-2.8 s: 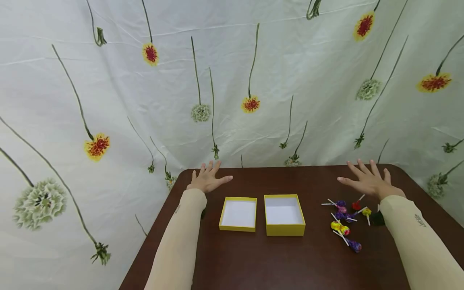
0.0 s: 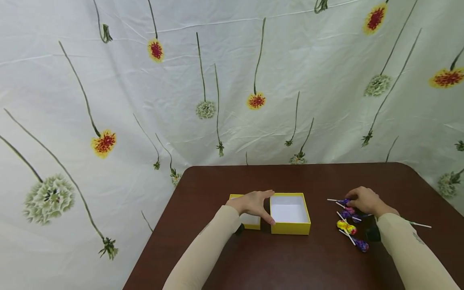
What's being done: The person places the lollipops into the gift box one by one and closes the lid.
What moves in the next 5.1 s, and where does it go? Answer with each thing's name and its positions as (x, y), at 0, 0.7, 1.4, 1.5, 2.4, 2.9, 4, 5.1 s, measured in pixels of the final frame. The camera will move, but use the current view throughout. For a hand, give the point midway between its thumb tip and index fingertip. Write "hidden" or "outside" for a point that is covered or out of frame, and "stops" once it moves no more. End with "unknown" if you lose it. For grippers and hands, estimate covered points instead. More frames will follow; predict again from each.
purple lollipop: (344, 201) (343, 197) (342, 190) (342, 189) (334, 186) (322, 182) (282, 206) (280, 215)
right hand: (337, 201) (334, 197) (333, 190) (333, 189) (321, 179) (310, 181) (270, 206) (267, 218)

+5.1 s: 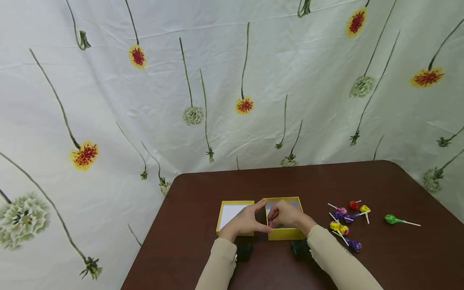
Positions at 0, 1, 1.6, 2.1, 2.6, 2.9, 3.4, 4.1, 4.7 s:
pink lollipop: (342, 210) (342, 210) (342, 210) (342, 210) (342, 210) (341, 209) (341, 206) (335, 198) (331, 197)
right hand: (260, 223) (275, 198) (318, 195) (330, 203) (332, 209) (332, 210) (331, 206) (324, 198) (320, 195)

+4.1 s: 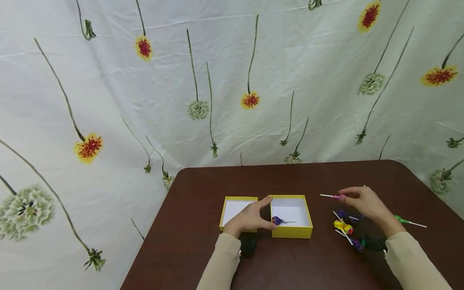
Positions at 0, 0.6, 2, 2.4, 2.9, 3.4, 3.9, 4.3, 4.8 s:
pink lollipop: (341, 197) (337, 196) (306, 191) (292, 195) (283, 202) (277, 207) (276, 211) (276, 215) (276, 220)
right hand: (329, 196) (325, 194) (294, 191) (281, 195) (273, 202) (267, 207) (266, 210) (265, 215) (265, 220)

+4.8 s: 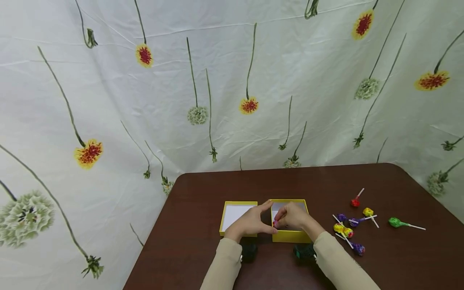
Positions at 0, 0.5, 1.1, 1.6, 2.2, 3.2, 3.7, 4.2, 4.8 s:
purple lollipop: (343, 217) (343, 217) (343, 217) (343, 217) hidden (343, 217) (337, 212) (327, 204) (311, 203)
right hand: (266, 224) (266, 221) (282, 203) (313, 201) (330, 209) (330, 214) (326, 209) (317, 203) (300, 202)

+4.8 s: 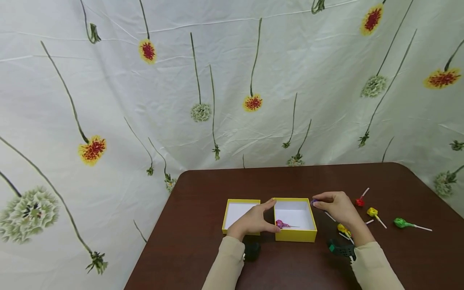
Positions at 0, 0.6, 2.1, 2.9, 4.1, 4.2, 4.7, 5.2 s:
purple lollipop: (315, 202) (298, 202) (280, 214) (280, 217) stops
right hand: (304, 201) (286, 202) (268, 214) (268, 216) (277, 200) (282, 198) (307, 203) (322, 213)

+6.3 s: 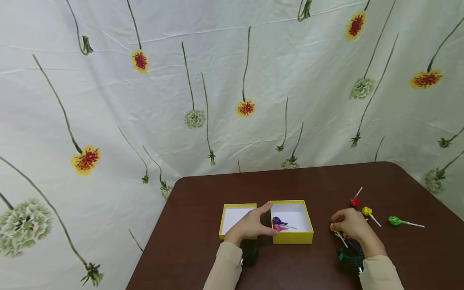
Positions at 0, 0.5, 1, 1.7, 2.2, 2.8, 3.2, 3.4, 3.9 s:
yellow lollipop: (334, 227) (331, 223) (323, 215) (301, 207) (286, 210) (278, 214) stops
right hand: (322, 223) (319, 221) (311, 213) (290, 205) (275, 208) (266, 213) stops

